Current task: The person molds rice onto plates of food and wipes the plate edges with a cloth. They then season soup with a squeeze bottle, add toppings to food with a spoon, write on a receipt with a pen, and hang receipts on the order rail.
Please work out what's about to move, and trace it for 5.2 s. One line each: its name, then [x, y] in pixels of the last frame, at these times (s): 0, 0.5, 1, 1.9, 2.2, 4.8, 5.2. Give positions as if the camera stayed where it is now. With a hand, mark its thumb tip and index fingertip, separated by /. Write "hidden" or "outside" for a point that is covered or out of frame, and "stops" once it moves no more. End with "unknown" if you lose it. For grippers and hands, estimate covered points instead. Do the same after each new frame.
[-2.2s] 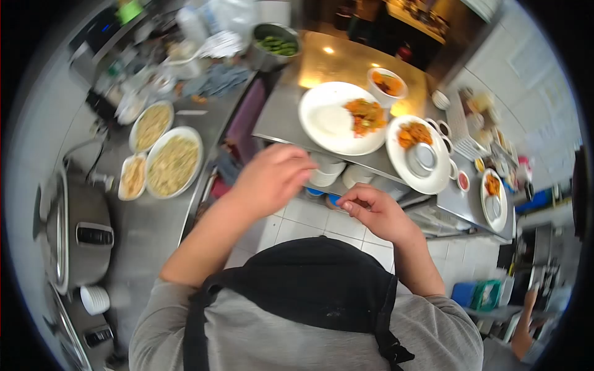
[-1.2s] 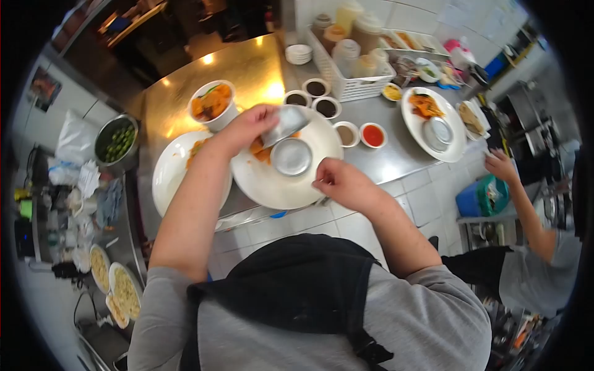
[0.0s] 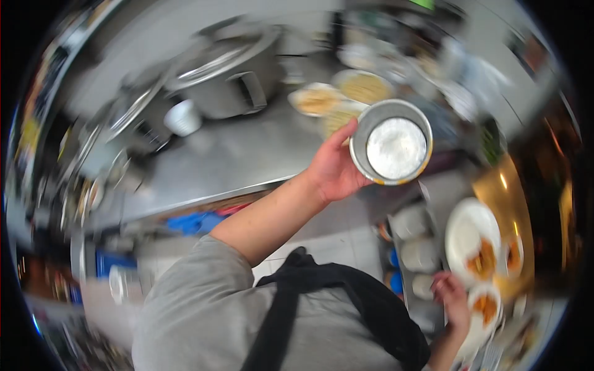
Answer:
round metal rice mold: [391, 142] [102, 159] hidden hidden hidden hidden hidden
flat metal mold disc: [396, 148] [103, 161] hidden hidden hidden hidden hidden
round metal rice mold: outside outside outside outside outside hidden [117, 167]
white paper bowl of orange food: [512, 256] [512, 256] [512, 256] [512, 256] [512, 256] [512, 256] [341, 167]
left hand: [350, 118]/[384, 127] [93, 161]/[99, 164] [93, 138]/[93, 131] outside outside unknown
right hand: [438, 280]/[436, 278] [346, 246]/[349, 246] [352, 249]/[358, 250] outside outside unknown

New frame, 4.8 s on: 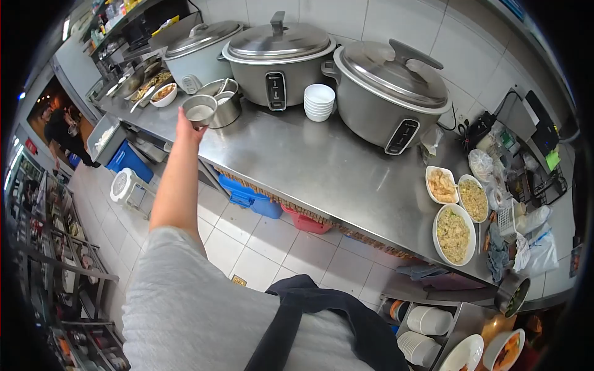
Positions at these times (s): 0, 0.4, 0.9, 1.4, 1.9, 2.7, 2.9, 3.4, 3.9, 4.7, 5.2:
white paper bowl of orange food: [504, 352] [428, 248] [420, 193] stops
gray wiping cloth: [498, 252] [498, 252] [498, 252] [496, 249] [545, 268] outside outside outside outside outside outside
white plate of rice and vegetable stir-fry: [463, 355] [463, 355] [463, 355] [463, 355] [463, 355] [458, 364] [459, 360] [459, 360] [461, 357] [468, 341] [461, 336]

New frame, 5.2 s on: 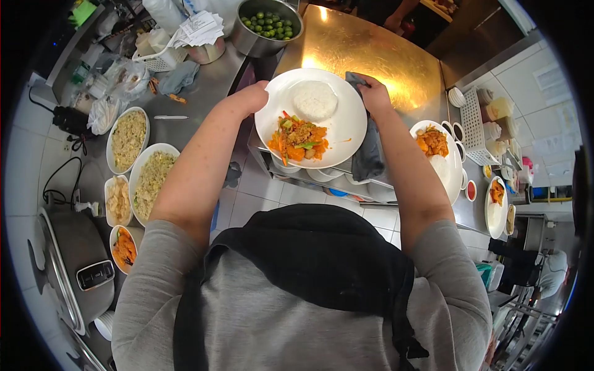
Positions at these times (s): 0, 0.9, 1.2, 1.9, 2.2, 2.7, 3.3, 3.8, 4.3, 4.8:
gray wiping cloth: [368, 148] [366, 170] [371, 140] [354, 174] [362, 177] [355, 180] [347, 181] [351, 172] [354, 175] [344, 176]
white plate of rice and vegetable stir-fry: [311, 118] [305, 128] [305, 131] [304, 135] [307, 135] stops
right hand: [362, 85]/[356, 77] [360, 140]/[348, 138] [351, 149]/[349, 141] [363, 156]/[358, 149] [369, 161]/[354, 156] [359, 147]/[357, 145] [354, 163]/[341, 160] [369, 157]/[361, 147] [364, 140]/[365, 136] [356, 161]/[350, 154]

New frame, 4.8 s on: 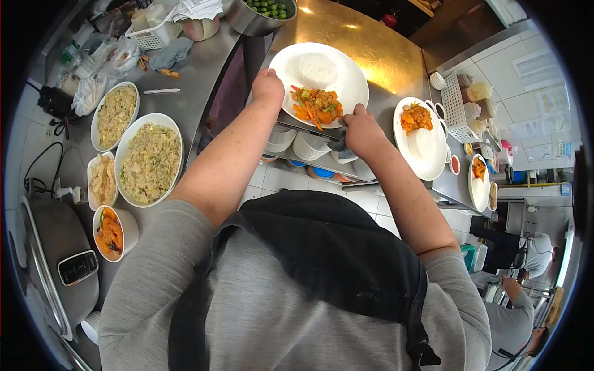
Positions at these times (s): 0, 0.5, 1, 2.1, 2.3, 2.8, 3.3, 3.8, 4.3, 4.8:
gray wiping cloth: [341, 142] [340, 149] [351, 157] [347, 162] [343, 155] [365, 143] [369, 150] [349, 154] [359, 147] [368, 137]
left hand: [272, 68]/[271, 66] [273, 69]/[272, 69] [266, 78]/[267, 76] [273, 79]/[274, 74] [273, 79]/[274, 74] [268, 74]/[269, 73] [270, 80]/[272, 88] [270, 79]/[273, 88] [271, 81]/[274, 89] [273, 84]/[278, 90]
right hand: [352, 127]/[346, 121] [363, 122]/[361, 107] [361, 129]/[356, 128] [339, 117]/[343, 114] [345, 103]/[348, 100] [377, 103]/[378, 102] [362, 124]/[360, 117] [352, 138]/[344, 125] [368, 121]/[371, 113] [373, 113]/[375, 102]

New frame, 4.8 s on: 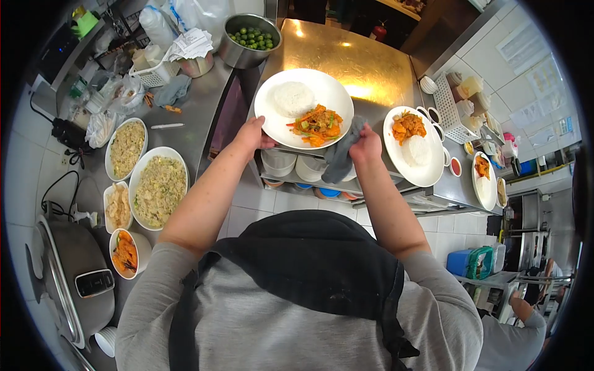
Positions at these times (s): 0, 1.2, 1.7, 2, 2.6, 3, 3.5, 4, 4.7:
gray wiping cloth: [343, 152] [488, 176] [480, 130] [429, 136] [402, 126] [402, 126] [402, 126] [404, 120] [398, 97]
white plate of rice and vegetable stir-fry: [303, 109] [327, 60] stops
white plate of rice and orange stir-fry: [414, 146] [412, 146] [328, 135] [325, 131] [321, 131] [318, 132] [316, 133] [308, 128] [316, 133]
left hand: [263, 114]/[270, 118] [376, 143]/[370, 133] [285, 112]/[276, 110] [286, 150]/[268, 146] [303, 165]/[305, 168] [299, 166]/[305, 170] [300, 167]/[304, 169] [263, 121]/[257, 112] [287, 98]/[281, 95]
right hand: [361, 128]/[362, 117] [465, 184]/[463, 174] [456, 119]/[452, 116] [390, 156]/[394, 149] [376, 143]/[378, 141] [362, 123]/[364, 123] [360, 110]/[362, 108] [410, 115]/[413, 108] [355, 113]/[345, 109]

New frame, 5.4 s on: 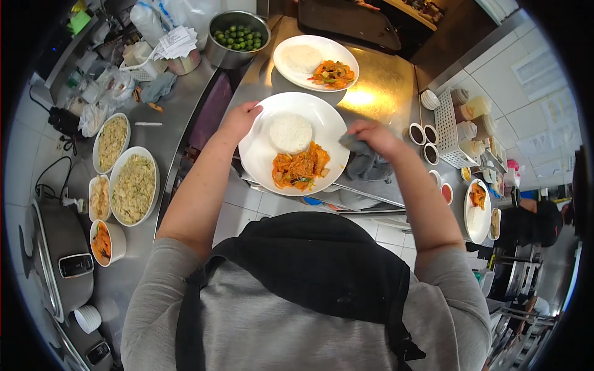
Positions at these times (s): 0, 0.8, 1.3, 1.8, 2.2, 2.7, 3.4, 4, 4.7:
gray wiping cloth: [365, 160] [368, 173] [369, 138] [426, 190] [432, 286] [467, 312] [479, 299] [484, 257] hidden
white plate of rice and orange stir-fry: [294, 144] [296, 143] [298, 143] [332, 141] [369, 132] stops
white plate of rice and shredded stir-fry: [477, 211] [477, 211] [477, 211] [477, 211] [477, 211] [477, 211] [469, 233] [304, 163] [231, 157]
left hand: [260, 105]/[259, 102] [263, 104]/[264, 102] [266, 104]/[267, 103] [298, 105]/[302, 108] [335, 115]/[334, 109] [462, 224]/[459, 221] [453, 220]/[453, 210] [255, 199]/[251, 174] [201, 189]/[203, 175]
right hand: [360, 139]/[348, 136] [359, 142]/[349, 138] [359, 130]/[358, 119] [444, 187]/[451, 172] [465, 284]/[471, 274] [483, 316]/[485, 310] [498, 303]/[491, 298] [476, 209]/[469, 197] [272, 102]/[282, 101]

